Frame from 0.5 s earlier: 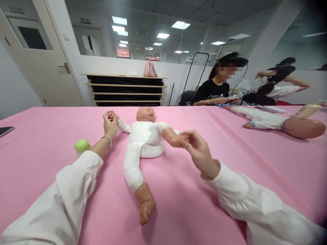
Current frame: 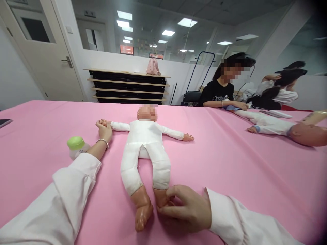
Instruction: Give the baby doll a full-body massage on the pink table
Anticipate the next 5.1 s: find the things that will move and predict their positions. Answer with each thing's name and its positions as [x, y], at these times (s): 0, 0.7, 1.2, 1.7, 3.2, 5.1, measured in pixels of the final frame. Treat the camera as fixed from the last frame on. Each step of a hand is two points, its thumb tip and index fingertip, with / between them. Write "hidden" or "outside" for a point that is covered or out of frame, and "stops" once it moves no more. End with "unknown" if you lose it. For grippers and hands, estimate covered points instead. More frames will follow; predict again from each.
right hand: [168, 218]/[160, 212] [175, 218]/[164, 204] [184, 210]/[181, 195] [189, 209]/[186, 191] [183, 184]/[187, 168] [155, 232]/[151, 221]

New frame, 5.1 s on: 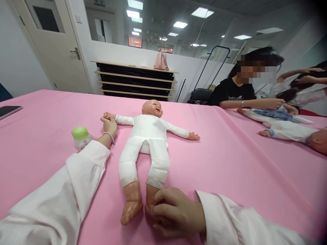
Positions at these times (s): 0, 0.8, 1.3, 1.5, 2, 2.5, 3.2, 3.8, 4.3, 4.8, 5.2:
right hand: [155, 228]/[151, 217] [154, 234]/[149, 220] [154, 238]/[149, 221] stops

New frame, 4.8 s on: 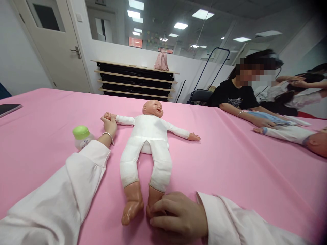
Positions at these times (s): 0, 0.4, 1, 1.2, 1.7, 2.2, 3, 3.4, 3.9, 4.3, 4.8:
left hand: [112, 117]/[108, 115] [112, 117]/[108, 115] [112, 117]/[107, 115] [111, 116]/[107, 115] [141, 109]/[142, 101] [148, 120]/[148, 118] [114, 117]/[110, 120] stops
right hand: [156, 241]/[151, 224] [155, 241]/[151, 224] [154, 239]/[150, 223] [157, 239]/[151, 226] [157, 149]/[154, 140] [136, 166]/[134, 162] [152, 238]/[154, 223] [156, 229]/[151, 222] [157, 228]/[153, 224] [152, 222]/[147, 217] [151, 221]/[147, 212]

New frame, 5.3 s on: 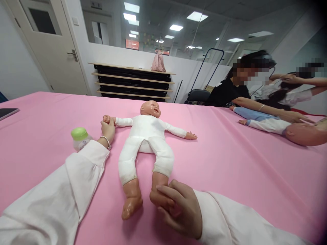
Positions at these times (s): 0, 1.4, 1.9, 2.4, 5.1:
left hand: [112, 118]/[108, 121] [146, 122]/[149, 120] [125, 111]/[124, 109] [113, 113]/[112, 114] [116, 115]/[112, 117]
right hand: [163, 204]/[158, 189] [126, 167]/[124, 158] [161, 191]/[160, 177] [152, 222]/[150, 209] [158, 218]/[148, 203]

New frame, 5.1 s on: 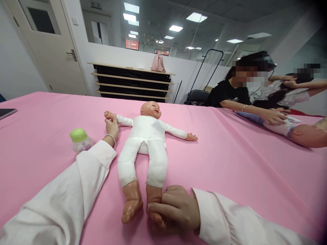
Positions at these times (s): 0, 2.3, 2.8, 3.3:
right hand: [158, 222]/[149, 207] [165, 218]/[160, 207] [166, 231]/[165, 216] [171, 225]/[170, 214]

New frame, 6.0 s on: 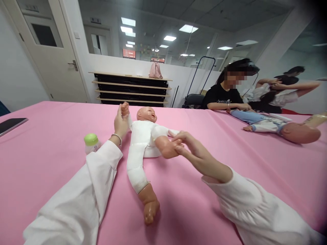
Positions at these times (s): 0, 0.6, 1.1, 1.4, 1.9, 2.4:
left hand: [126, 115]/[121, 104] [140, 123]/[142, 114] [110, 124]/[99, 123] [109, 126]/[98, 124] [126, 142]/[131, 137] [147, 221]/[155, 213]
right hand: [175, 145]/[172, 144] [144, 164]/[143, 162] [178, 216]/[176, 214] unknown

